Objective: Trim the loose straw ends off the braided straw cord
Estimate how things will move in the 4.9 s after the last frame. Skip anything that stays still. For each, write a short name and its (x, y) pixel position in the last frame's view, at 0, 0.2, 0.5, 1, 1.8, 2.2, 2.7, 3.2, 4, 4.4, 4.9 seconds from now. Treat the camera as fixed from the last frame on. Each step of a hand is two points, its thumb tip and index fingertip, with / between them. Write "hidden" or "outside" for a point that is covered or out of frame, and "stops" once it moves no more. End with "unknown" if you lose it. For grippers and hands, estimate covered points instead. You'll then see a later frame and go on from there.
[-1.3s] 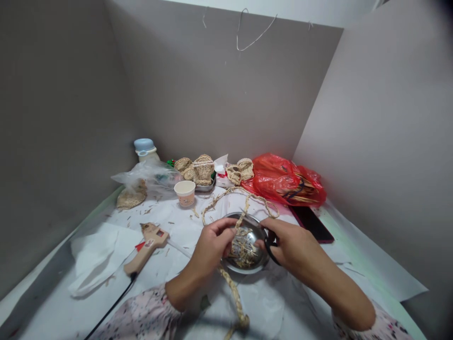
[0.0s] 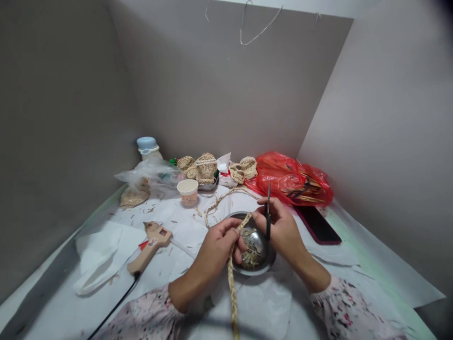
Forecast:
black-handled scissors: (268, 213) (261, 221) (256, 221) (260, 227) (271, 238) (264, 234) (261, 234) (262, 236) (264, 235) stops
left hand: (242, 231)/(246, 229) (237, 233)/(241, 233) (239, 223)/(240, 223) (242, 232)/(243, 240) (236, 221)/(237, 229) (236, 221)/(231, 232) (235, 220)/(233, 229) (236, 221)/(232, 231) (237, 222)/(233, 236) stops
right hand: (255, 214)/(258, 205) (254, 222)/(254, 212) (253, 225)/(251, 213) (251, 229)/(248, 216) (277, 251)/(275, 242) (279, 246)/(271, 241) (277, 245)/(268, 243) (269, 248)/(264, 246) (280, 248)/(271, 246) (281, 246)/(272, 247) (282, 246)/(273, 244)

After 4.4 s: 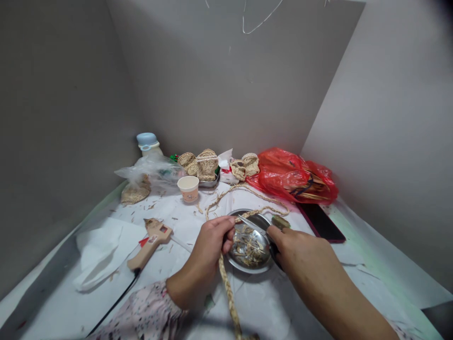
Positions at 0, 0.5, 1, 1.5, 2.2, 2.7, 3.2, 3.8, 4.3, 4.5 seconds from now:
black-handled scissors: (265, 233) (266, 231) (269, 230) (275, 236) (282, 201) (270, 212) (268, 217) (269, 230) (269, 236) (268, 236)
braided straw cord: (239, 218) (239, 219) (239, 219) (240, 217) (249, 223) (247, 223) (249, 230) (241, 218) stops
left hand: (240, 219)/(236, 232) (239, 219)/(236, 233) (238, 219)/(234, 232) (237, 220)/(237, 227) (246, 233)/(252, 228) (248, 228)/(251, 237) (252, 234)/(257, 240) (242, 226)/(247, 226) stops
right hand: (284, 245)/(275, 246) (286, 245)/(275, 243) (285, 242)/(277, 240) (284, 249)/(281, 242) (266, 208)/(266, 198) (257, 219)/(258, 208) (256, 223)/(256, 213) (263, 232)/(263, 223) (271, 251)/(274, 246) (273, 252)/(272, 246)

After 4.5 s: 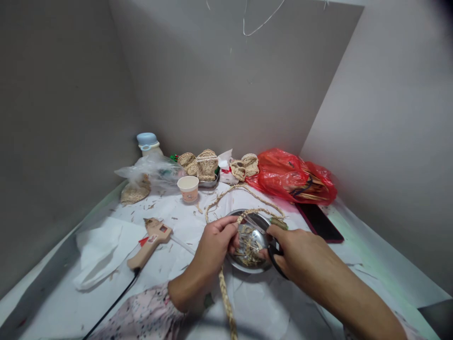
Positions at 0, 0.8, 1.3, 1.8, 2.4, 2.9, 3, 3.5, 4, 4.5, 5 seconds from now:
right hand: (272, 251)/(271, 245) (275, 250)/(274, 247) (279, 252)/(274, 246) (276, 250)/(274, 247) (280, 246)/(280, 238) (277, 248)/(277, 240) (278, 249)/(276, 242) (275, 249)/(274, 245) (281, 249)/(276, 241) (283, 247)/(276, 243) (282, 243)/(277, 240)

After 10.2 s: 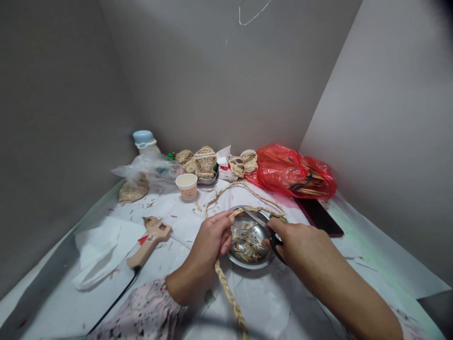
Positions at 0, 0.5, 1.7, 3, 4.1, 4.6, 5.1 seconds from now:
black-handled scissors: (267, 229) (273, 205) (269, 207) (271, 230) (275, 235) (269, 208) (277, 197)
braided straw cord: (236, 212) (246, 220) (247, 219) (240, 217) (238, 222) (246, 228) (255, 222)
left hand: (236, 218)/(244, 217) (245, 225)/(251, 222) (245, 226)/(248, 227) (238, 222)/(241, 222) (242, 226)/(240, 225) (243, 233)/(248, 231) (254, 234)/(261, 237)
right hand: (276, 240)/(273, 236) (259, 209)/(261, 209) (254, 217)/(260, 205) (282, 244)/(278, 238) (285, 250)/(280, 244) (256, 216)/(260, 215) (261, 204)/(266, 198)

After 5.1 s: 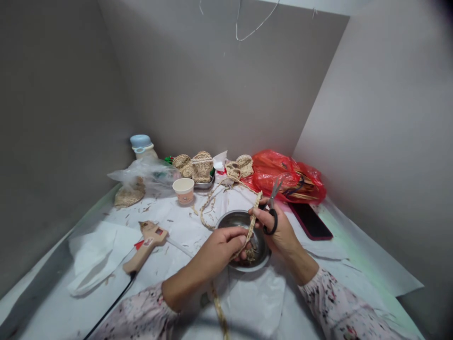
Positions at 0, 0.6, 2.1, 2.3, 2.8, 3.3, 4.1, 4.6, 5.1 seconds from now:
black-handled scissors: (272, 203) (266, 209) (254, 235) (261, 227) (255, 227) (255, 236) (252, 236) (253, 233) (254, 232)
braided straw cord: (251, 227) (240, 222) (234, 221) (235, 223) (232, 219) (229, 218) (229, 217) (231, 221) (232, 221)
left hand: (250, 238)/(257, 241) (242, 234)/(242, 233) (237, 230)/(235, 231) (238, 230)/(238, 228) (234, 227)/(236, 222) (232, 223)/(231, 219) (232, 224)/(232, 220) (233, 228)/(234, 223) (233, 230)/(235, 224)
right hand: (256, 210)/(261, 204) (252, 215)/(258, 208) (267, 245)/(260, 242) (266, 240)/(265, 234) (257, 237)/(257, 229) (261, 248)/(261, 242) (257, 246)/(254, 239) (257, 243)/(255, 238) (266, 245)/(257, 238)

